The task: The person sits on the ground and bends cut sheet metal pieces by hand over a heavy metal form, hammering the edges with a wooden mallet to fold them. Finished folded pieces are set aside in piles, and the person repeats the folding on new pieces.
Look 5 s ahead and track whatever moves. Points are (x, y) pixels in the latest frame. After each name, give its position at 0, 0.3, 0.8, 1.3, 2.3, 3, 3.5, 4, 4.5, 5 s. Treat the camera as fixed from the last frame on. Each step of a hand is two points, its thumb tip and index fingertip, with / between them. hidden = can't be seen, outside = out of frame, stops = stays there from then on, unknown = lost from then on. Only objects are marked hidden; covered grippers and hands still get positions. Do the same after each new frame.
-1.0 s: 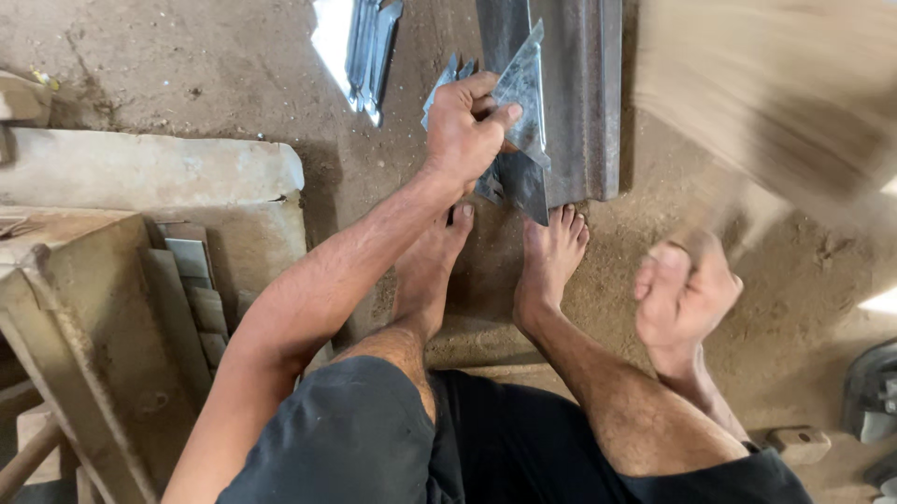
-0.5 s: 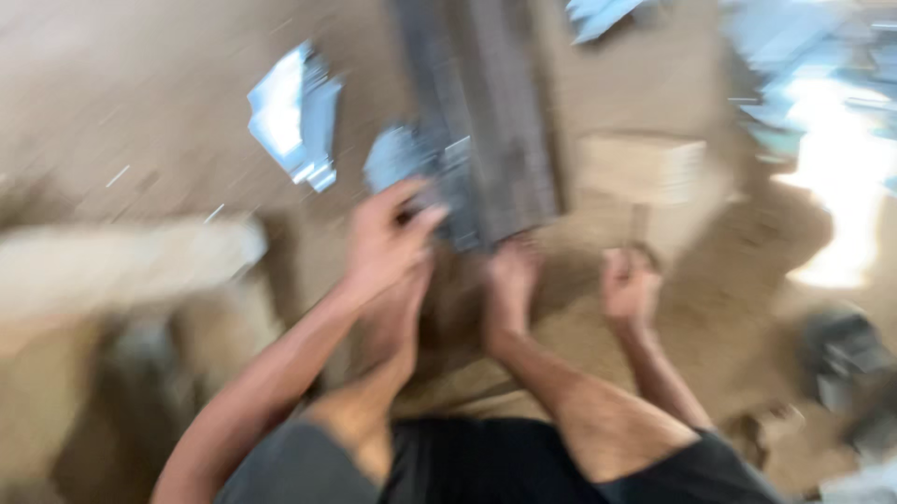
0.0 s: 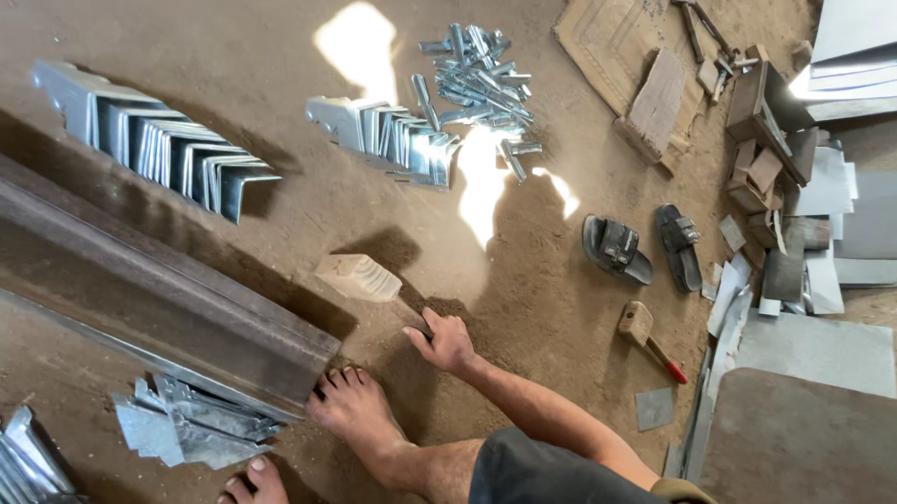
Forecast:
large wooden mallet: (370, 283) (370, 282) (370, 280) (369, 276) (387, 252) (388, 248) (376, 242) (287, 281) (303, 275) (406, 263)
triangular sheet metal piece: outside outside outside outside outside outside outside (175, 363) (177, 361) (181, 359)
left hand: (233, 438)/(236, 432) (223, 439)/(232, 430) (225, 432)/(239, 417) (307, 371)/(321, 361) outside outside (2, 469)/outside (200, 363)/(187, 344) (198, 364)/(170, 344) (203, 362)/(173, 343)
right hand: (405, 328)/(424, 324) (407, 329)/(427, 327) (407, 327)/(427, 324) (406, 323)/(425, 320) (410, 306)/(428, 302) (411, 305)/(426, 305) (412, 315)/(421, 324) (363, 354)/(384, 360) (372, 349)/(384, 343) (385, 352)/(395, 356)

